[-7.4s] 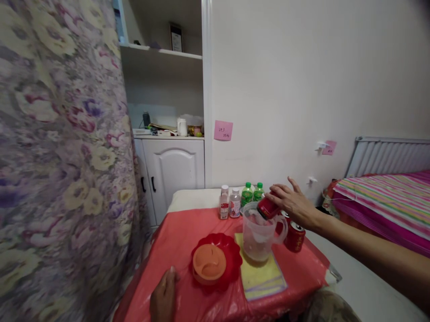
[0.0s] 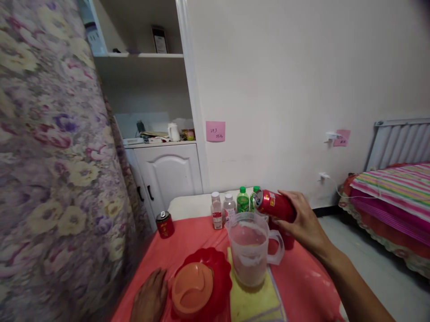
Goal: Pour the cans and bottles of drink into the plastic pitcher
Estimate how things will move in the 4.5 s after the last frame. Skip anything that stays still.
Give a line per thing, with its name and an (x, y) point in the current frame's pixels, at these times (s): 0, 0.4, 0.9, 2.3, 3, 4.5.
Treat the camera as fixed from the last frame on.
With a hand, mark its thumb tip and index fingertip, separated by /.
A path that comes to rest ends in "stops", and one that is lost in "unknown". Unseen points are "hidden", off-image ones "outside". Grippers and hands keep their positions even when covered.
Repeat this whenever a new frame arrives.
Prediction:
red drink can: (275, 206) (269, 208) (267, 212) stops
right hand: (278, 216)/(277, 193) (275, 220)/(272, 199) (273, 224)/(267, 200) (279, 221)/(267, 201) (280, 219)/(265, 200) (277, 217)/(263, 201)

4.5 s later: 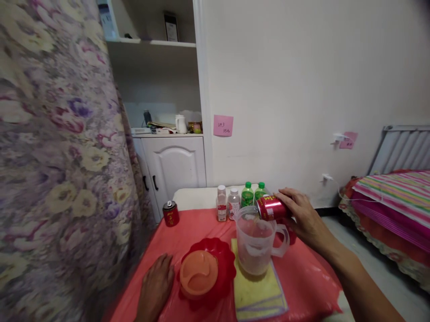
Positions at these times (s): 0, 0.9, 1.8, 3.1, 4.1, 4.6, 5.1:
red drink can: (274, 207) (280, 197) (274, 200) (258, 209) (262, 215) (265, 218) (267, 220)
right hand: (285, 211)/(273, 194) (296, 198)/(279, 184) (286, 200)/(272, 187) (270, 203)/(251, 197) (274, 211)/(251, 205) (278, 212)/(257, 207) (281, 212)/(259, 206)

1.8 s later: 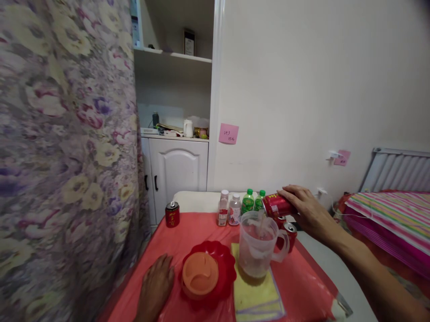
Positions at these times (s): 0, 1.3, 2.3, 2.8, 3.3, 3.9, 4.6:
red drink can: (279, 205) (264, 212) (267, 218) (270, 221) (272, 223) (275, 219) (285, 215)
right hand: (289, 205)/(277, 193) (275, 207)/(257, 200) (278, 216)/(258, 208) (281, 216)/(262, 210) (284, 217)/(264, 210) (288, 214)/(270, 208) (292, 227)/(286, 204)

